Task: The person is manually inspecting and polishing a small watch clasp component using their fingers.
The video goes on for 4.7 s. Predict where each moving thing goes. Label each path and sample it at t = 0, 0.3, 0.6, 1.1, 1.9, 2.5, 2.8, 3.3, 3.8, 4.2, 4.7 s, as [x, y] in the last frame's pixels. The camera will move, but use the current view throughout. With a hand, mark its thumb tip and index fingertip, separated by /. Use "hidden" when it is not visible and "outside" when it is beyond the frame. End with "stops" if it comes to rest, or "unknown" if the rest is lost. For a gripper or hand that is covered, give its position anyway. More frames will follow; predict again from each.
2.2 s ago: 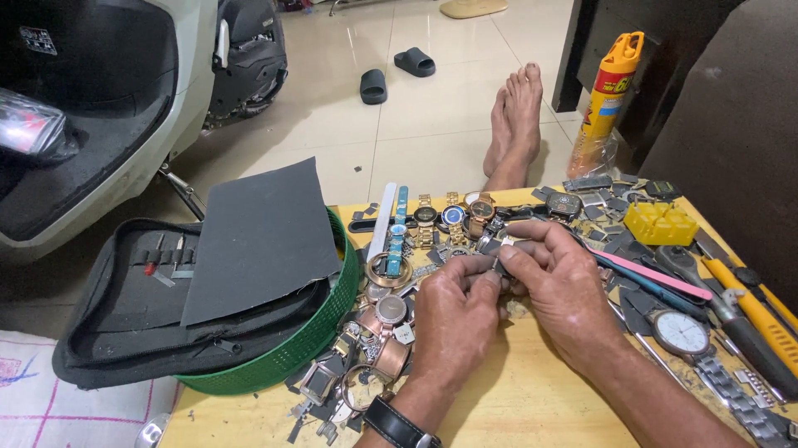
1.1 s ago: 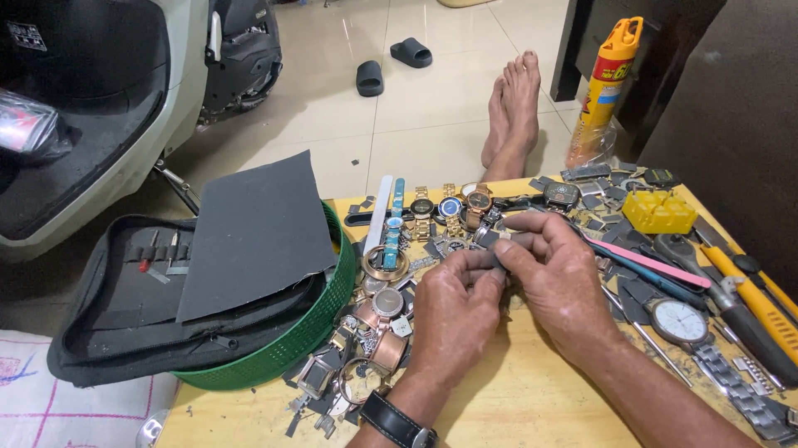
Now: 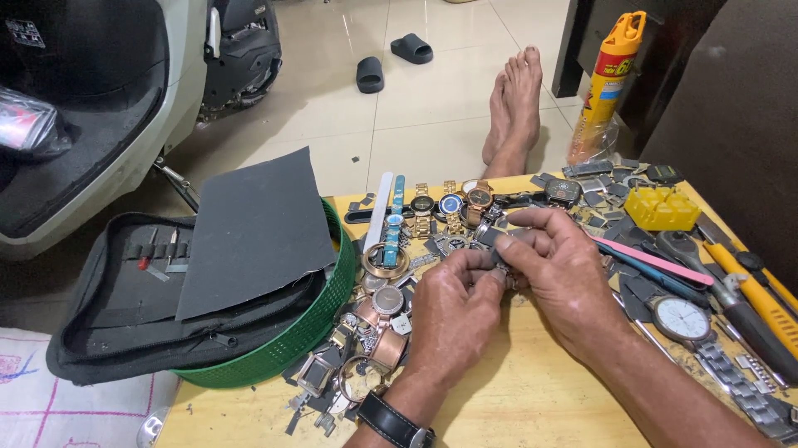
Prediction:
small dark sandpaper piece: [491, 236] [491, 236] [493, 239] [492, 239] [491, 238] [490, 237] [486, 259] [488, 239] [488, 239] [492, 252] [488, 248]
left hand: [497, 281]/[500, 270] [496, 282]/[500, 270] [494, 279]/[498, 266] [494, 280]/[498, 264] [496, 282]/[502, 273] [495, 281]/[500, 269] [483, 280]/[471, 240] [485, 280]/[466, 241] [483, 281]/[464, 237] stops
right hand: [506, 248]/[512, 215] [505, 249]/[511, 217] [507, 241]/[507, 231] [507, 242]/[511, 224] [507, 246]/[516, 219] [500, 253]/[511, 215] [490, 259]/[500, 220] [496, 253]/[499, 230] [492, 252]/[503, 223] [502, 250]/[499, 238] [494, 256]/[503, 228]

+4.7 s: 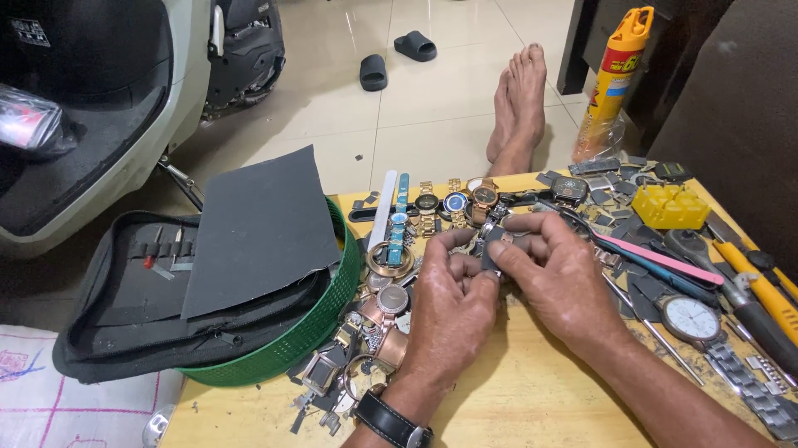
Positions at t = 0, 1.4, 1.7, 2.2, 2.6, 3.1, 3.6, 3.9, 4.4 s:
small dark sandpaper piece: [493, 246] [496, 244] [496, 249] [494, 265] [493, 268] [496, 255] [497, 241] stops
left hand: [491, 279]/[469, 232] [488, 275]/[470, 234] [467, 269]/[456, 232] [469, 258]/[451, 231] [468, 255]/[451, 232] [481, 257]/[486, 243] [499, 274]/[485, 230] stops
right hand: [498, 255]/[507, 226] [509, 252]/[515, 220] [506, 250]/[492, 238] [500, 260]/[495, 241] [499, 263]/[493, 237] [498, 255]/[492, 235] [510, 249]/[513, 219] [513, 241]/[516, 221] [515, 241]/[513, 222]

